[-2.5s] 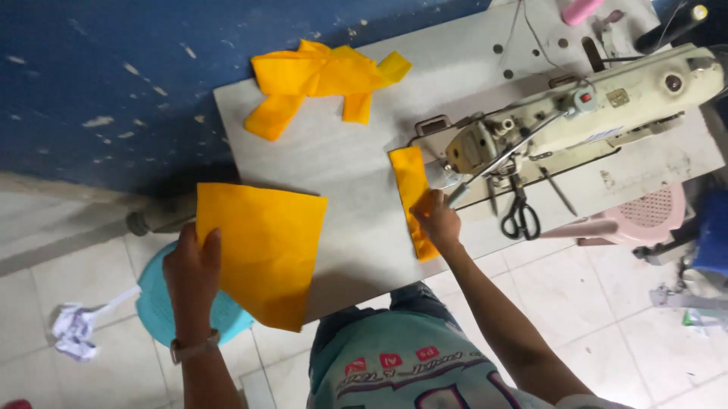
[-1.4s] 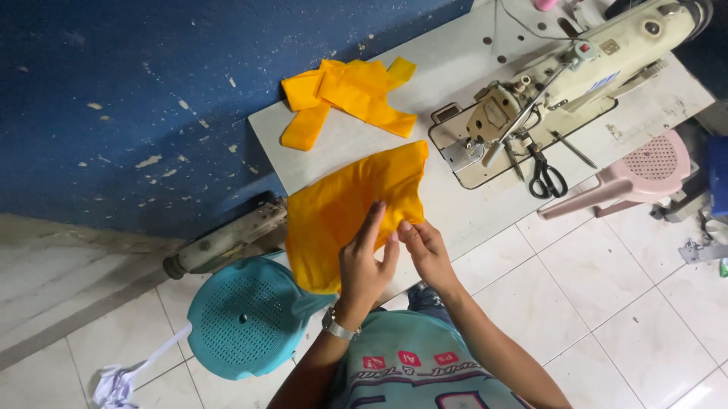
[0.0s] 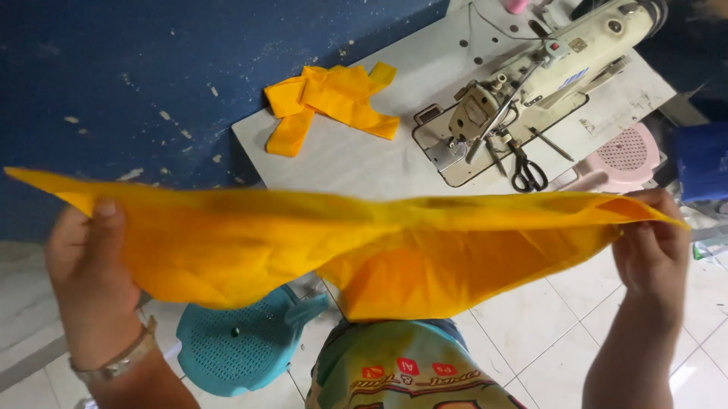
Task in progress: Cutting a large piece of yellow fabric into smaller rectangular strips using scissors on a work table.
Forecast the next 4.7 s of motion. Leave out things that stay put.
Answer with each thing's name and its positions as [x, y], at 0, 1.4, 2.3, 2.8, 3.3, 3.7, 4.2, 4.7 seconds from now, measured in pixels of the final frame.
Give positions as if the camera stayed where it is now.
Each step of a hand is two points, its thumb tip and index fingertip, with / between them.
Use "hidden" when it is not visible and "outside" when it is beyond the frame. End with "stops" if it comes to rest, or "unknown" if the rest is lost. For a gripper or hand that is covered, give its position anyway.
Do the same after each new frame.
large yellow fabric sheet: [364, 244] [352, 205] [372, 224] [384, 233] [378, 246] [378, 253] [392, 251] [388, 250]
left hand: [114, 200]/[125, 187] [224, 238]/[256, 233] [276, 278]/[277, 281] [298, 298]/[289, 297] [273, 312]/[268, 315] [271, 322]/[261, 323] [424, 275]/[422, 263] [454, 255]/[451, 242]
right hand: [626, 215]/[623, 206] [453, 224]/[459, 224] [483, 217]/[481, 223] [482, 248]/[479, 244] [483, 255]/[483, 255] [487, 250]/[485, 255] [484, 259]/[480, 261] [498, 248]/[484, 259]

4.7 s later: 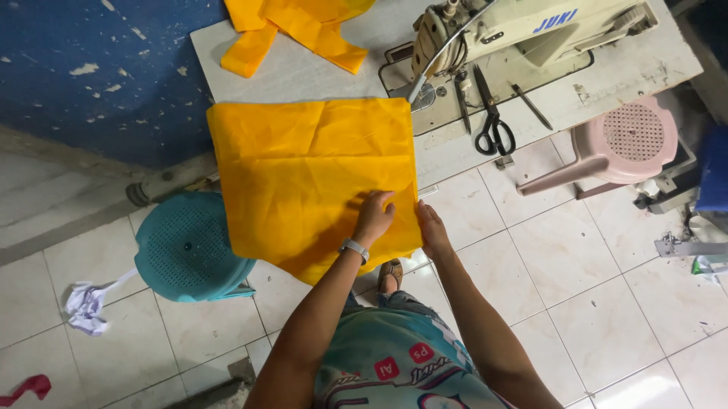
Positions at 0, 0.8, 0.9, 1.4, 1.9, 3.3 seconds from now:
large yellow fabric sheet: [315, 182] [311, 180] [312, 180] [312, 181] [309, 184] [249, 240]
right hand: [416, 194]/[402, 204] [414, 193]/[399, 198] [412, 191]/[399, 196] [410, 201]/[404, 204] [386, 208]/[386, 209] [636, 195]/[625, 191]

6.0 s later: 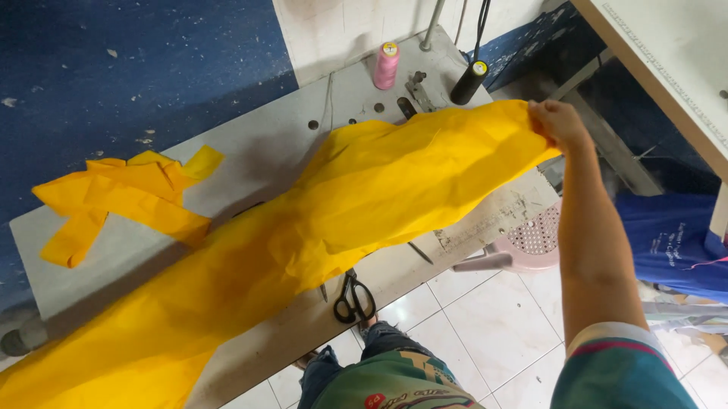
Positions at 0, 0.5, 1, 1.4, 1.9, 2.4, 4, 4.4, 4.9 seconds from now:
large yellow fabric sheet: [301, 233] [308, 234] [303, 231] [303, 241] [319, 229] [248, 256] outside outside hidden
right hand: [531, 101]/[527, 114] [510, 121]/[500, 133] [504, 114]/[499, 125] [552, 113]/[555, 123] [156, 404]/[125, 359] outside/[173, 382] outside unknown

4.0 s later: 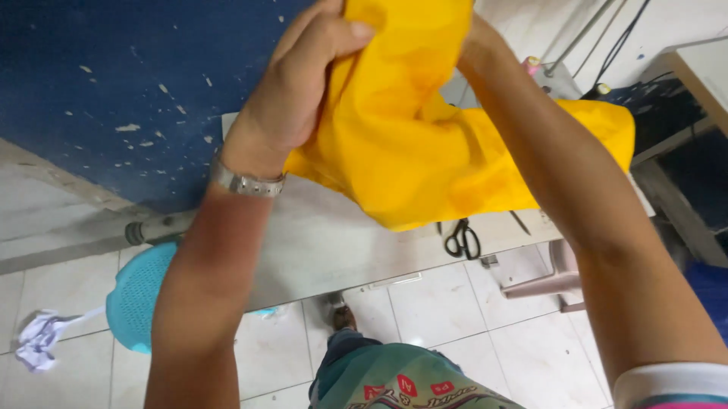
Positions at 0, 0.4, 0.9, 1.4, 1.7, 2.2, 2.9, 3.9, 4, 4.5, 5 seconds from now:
large yellow fabric sheet: [415, 136] [457, 148] [514, 164] [350, 250] [335, 289] [339, 287] [325, 303] [403, 309] [409, 306] [445, 283] [463, 303]

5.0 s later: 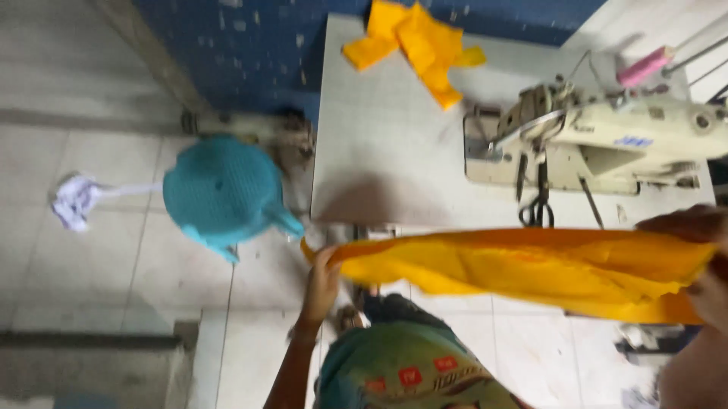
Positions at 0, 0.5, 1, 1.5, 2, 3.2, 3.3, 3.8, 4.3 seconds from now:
large yellow fabric sheet: [523, 267] [338, 216] [323, 177] [334, 176] stops
black tailor scissors: [539, 199] [539, 199] [539, 199] [539, 199] [539, 199] [538, 208] [535, 209] [507, 260] [443, 239]
left hand: [330, 261]/[330, 245] [241, 144]/[247, 133] [293, 116]/[298, 93] [379, 147]/[383, 129] [399, 146]/[404, 132] [421, 145]/[421, 129] [421, 146]/[422, 130] [424, 157]/[422, 136] [422, 160]/[423, 138]
right hand: [675, 269]/[647, 209] [459, 150]/[463, 161] [428, 150]/[436, 163] [428, 152]/[441, 146] [395, 180]/[407, 160] [528, 227]/[543, 220] [525, 226]/[538, 222] [494, 267]/[491, 276] [432, 253]/[436, 266]

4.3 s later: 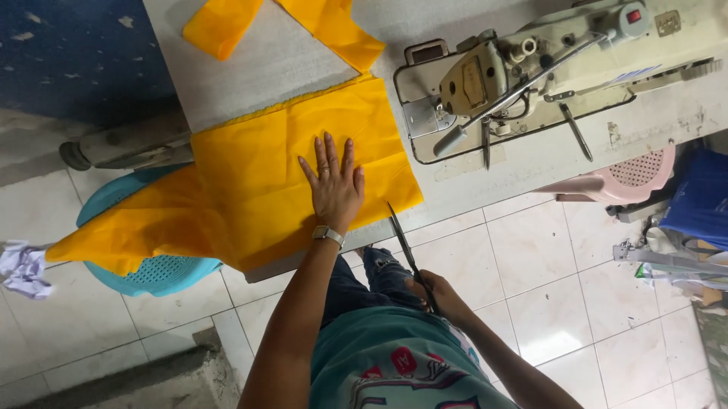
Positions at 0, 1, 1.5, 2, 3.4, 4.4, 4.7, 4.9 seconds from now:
black tailor scissors: [412, 261] [404, 254] [404, 252] [399, 240] [389, 221] [382, 199] [378, 198] [376, 187]
right hand: [403, 283]/[412, 289] [396, 278]/[404, 282] [396, 280]/[405, 284] [389, 269]/[400, 273] [382, 245]/[391, 252] [376, 224]/[382, 230] [372, 220]/[379, 226] [371, 209]/[376, 218]

